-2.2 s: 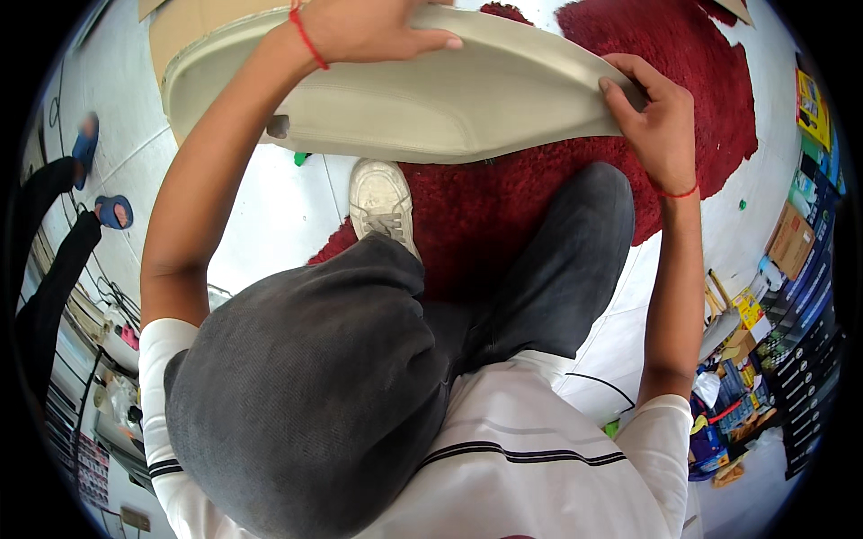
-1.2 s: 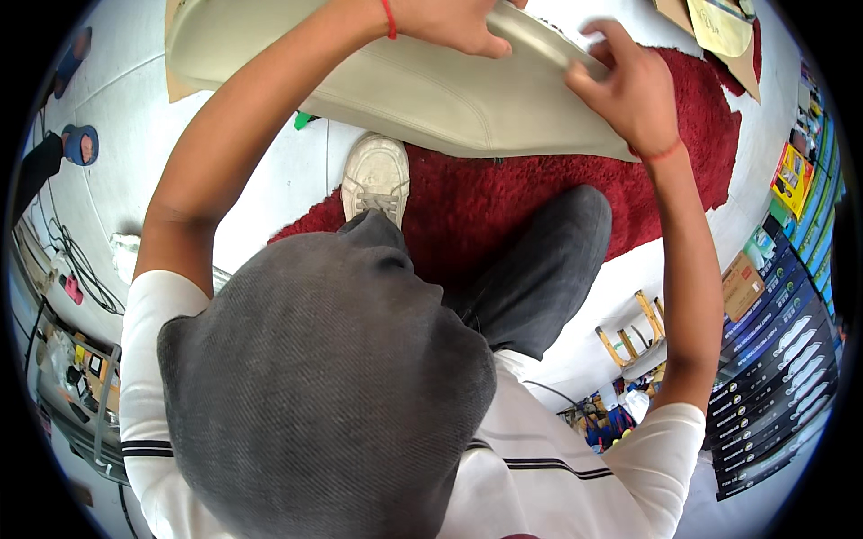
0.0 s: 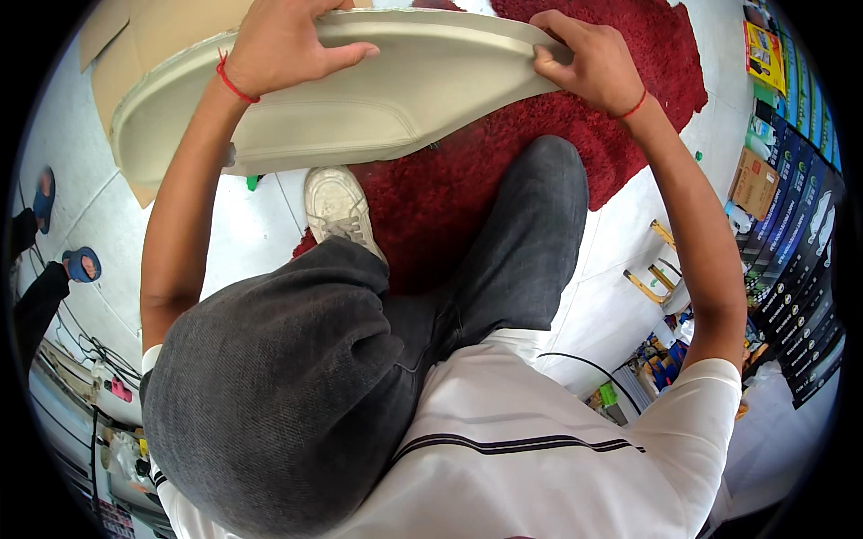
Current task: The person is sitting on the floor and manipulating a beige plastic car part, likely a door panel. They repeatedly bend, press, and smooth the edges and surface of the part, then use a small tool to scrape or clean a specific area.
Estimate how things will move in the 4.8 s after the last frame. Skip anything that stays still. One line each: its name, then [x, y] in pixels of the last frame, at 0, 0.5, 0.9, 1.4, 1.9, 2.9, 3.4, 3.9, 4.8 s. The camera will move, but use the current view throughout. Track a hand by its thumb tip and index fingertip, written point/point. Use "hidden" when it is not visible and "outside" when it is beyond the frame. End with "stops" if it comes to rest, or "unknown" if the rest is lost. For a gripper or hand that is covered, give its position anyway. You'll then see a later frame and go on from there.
beige upholstered car door panel: [337, 100] [343, 102] [359, 96] [352, 95] [347, 78] [331, 122] [335, 143] [321, 146] [311, 161]
left hand: [365, 45]/[340, 19] [408, 41]/[394, 22] [453, 52]/[437, 25] [484, 60]/[473, 39] [504, 26]/[480, 26] [437, 1]/outside [426, 12]/[423, 13] [414, 78]/[405, 37] [401, 130]/[401, 81]
right hand: [535, 50]/[538, 28] [457, 21]/outside [540, 52]/[545, 40] [501, 63]/[503, 46] [487, 37]/[485, 30] [440, 29]/[441, 36] [430, 45]/[428, 49] [435, 54]/[427, 60] [420, 88]/[414, 90]

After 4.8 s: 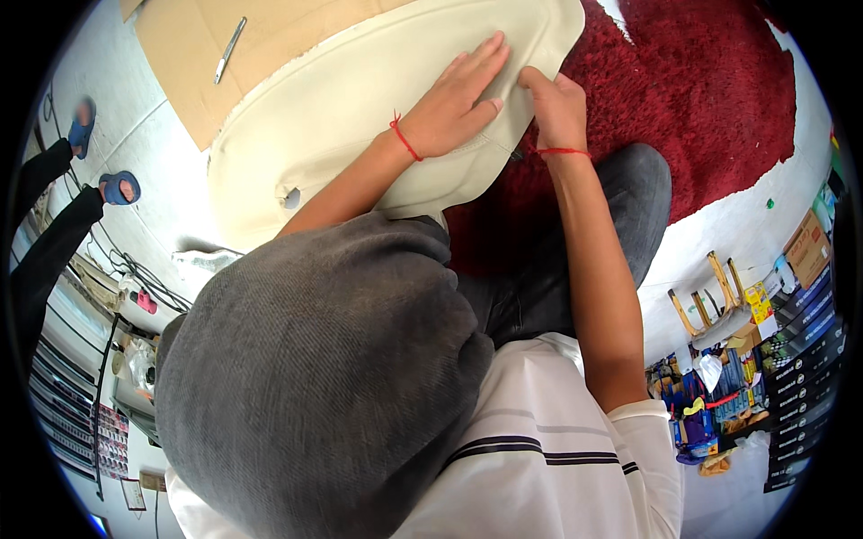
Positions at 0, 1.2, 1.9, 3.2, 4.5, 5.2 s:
beige upholstered car door panel: [388, 115] [373, 117] [373, 102] [366, 112] [378, 99] [376, 110]
left hand: [497, 103]/[506, 48] [460, 138]/[467, 63] [454, 137]/[458, 59] [449, 132]/[444, 54] [480, 66]/[454, 12] [455, 108]/[433, 55]
right hand: [524, 60]/[517, 60] [470, 127]/[471, 114] [491, 43]/[493, 38] outside [489, 66]/[492, 57] [490, 90]/[506, 70]

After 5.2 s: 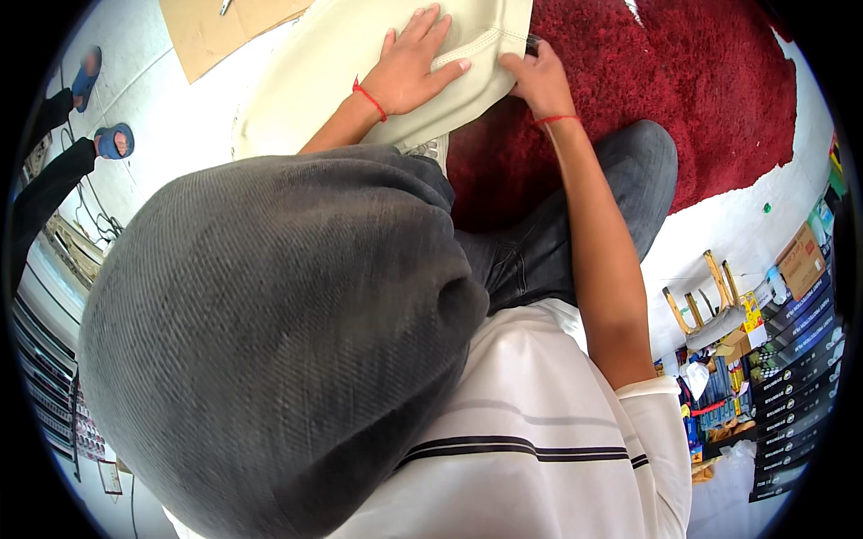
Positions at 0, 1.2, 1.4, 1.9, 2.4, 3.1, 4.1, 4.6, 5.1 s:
right hand: [498, 53]/[514, 39] [484, 75]/[478, 74] [484, 83]/[478, 78] [501, 31]/[501, 27] [497, 28]/[486, 26] [493, 36]/[493, 38] [499, 46]/[481, 53] [498, 44]/[473, 54] [509, 35]/[476, 40]

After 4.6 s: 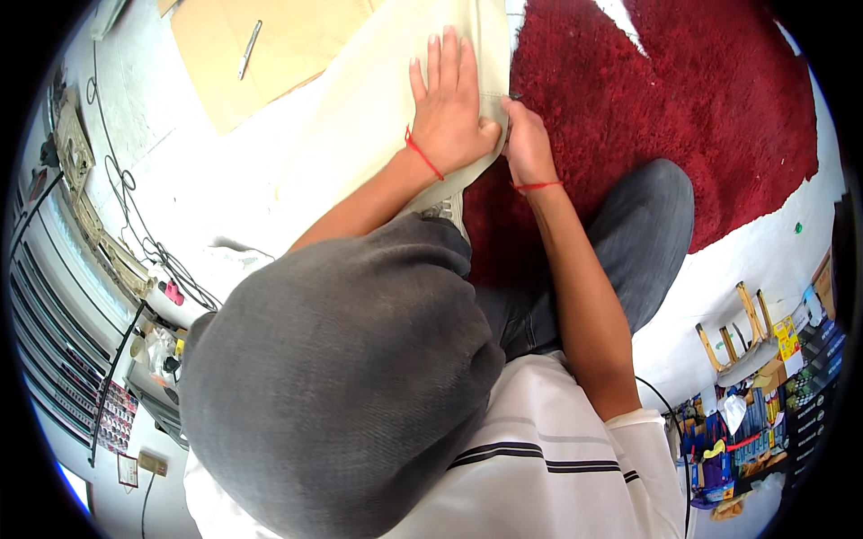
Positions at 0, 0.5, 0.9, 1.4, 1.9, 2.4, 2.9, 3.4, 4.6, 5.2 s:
beige upholstered car door panel: [388, 119] [399, 116] [384, 127] [359, 120] [383, 29] [386, 23] outside outside [473, 210] [485, 237]
left hand: [483, 114]/[460, 41] [485, 41]/outside [407, 210]/[367, 149] [375, 223]/[329, 134] [408, 156]/[364, 25] [397, 147]/[360, 22] [163, 76]/outside [192, 83]/outside [321, 320]/[367, 226] [343, 333]/[384, 245]
right hand: [507, 95]/[485, 107] [518, 84]/[487, 92] [477, 130]/[471, 133] [441, 144]/[445, 105] [487, 71]/[494, 57] [533, 20]/[526, 3] [383, 380]/[339, 280] [281, 458]/[191, 327] [617, 143]/[606, 146] [631, 201]/[617, 189]

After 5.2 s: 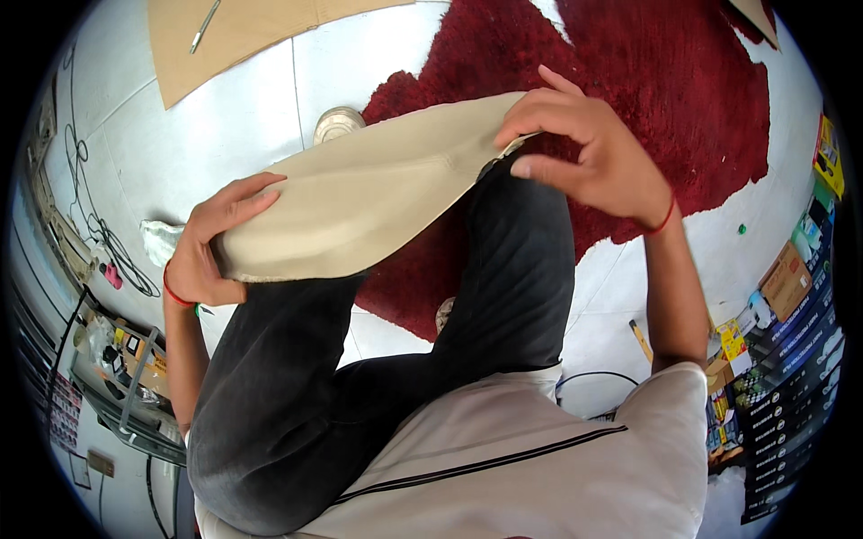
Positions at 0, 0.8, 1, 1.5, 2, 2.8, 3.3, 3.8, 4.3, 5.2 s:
beige upholstered car door panel: [371, 186] [330, 143] [320, 139] [303, 150] [281, 162] [264, 197] [261, 175] [242, 182] [248, 171] [296, 130]
left hand: [243, 286]/[282, 195] [260, 131]/[271, 96] [280, 80]/[277, 61] [417, 63]/[388, 51] [330, 94]/[306, 93] [225, 181]/[203, 169] [197, 152]/[194, 134] [142, 195]/[140, 191] [161, 175]/[147, 181] [190, 187]/[209, 179]
right hand: [524, 156]/[507, 144] [541, 85]/[540, 72] [476, 48]/[477, 26] [474, 56]/[475, 43] [412, 84]/[401, 67] [320, 155]/[295, 136] [233, 121]/[237, 99] [222, 113]/[225, 97] [171, 160]/[171, 142] [212, 107]/[229, 82]

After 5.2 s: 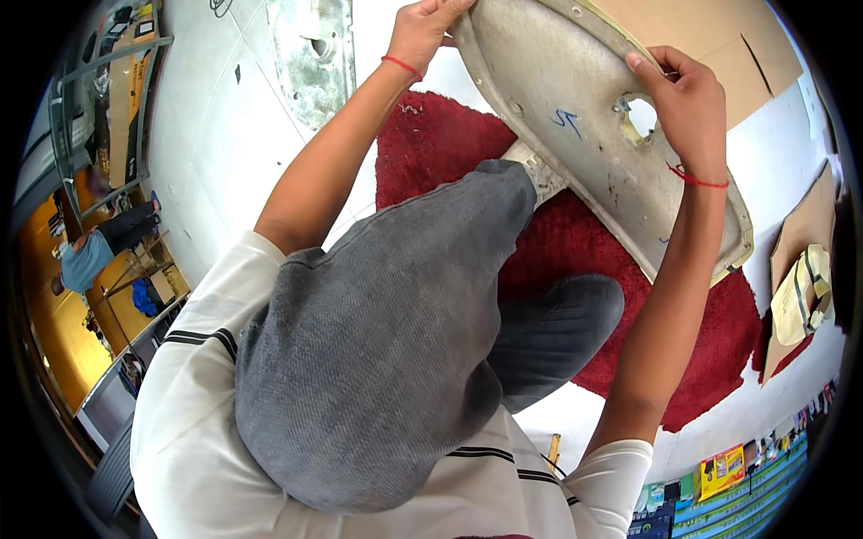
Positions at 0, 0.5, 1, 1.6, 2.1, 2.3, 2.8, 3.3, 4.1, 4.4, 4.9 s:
beige upholstered car door panel: [600, 124] [602, 122] [605, 122] [544, 188] [544, 177] [546, 180] [560, 167] [656, 174] [665, 202] [663, 208] [654, 211]
left hand: [458, 0]/[462, 17] [502, 92]/[513, 108] [517, 109]/[517, 110] [504, 7]/[600, 59] [548, 0]/[628, 57] [555, 10]/[627, 65] [615, 6]/[686, 82] [471, 172]/[484, 193] [620, 136]/[641, 124] [621, 138]/[640, 141] [642, 290]/[655, 282]
right hand: [635, 57]/[641, 60] [636, 46]/[645, 59] [641, 49]/[646, 60] [665, 157]/[676, 140] [610, 106]/[619, 103] [605, 120]/[613, 110] [634, 103]/[642, 109] [707, 75]/[700, 95] [651, 368]/[645, 349] [667, 333]/[661, 303] [657, 325]/[659, 300]

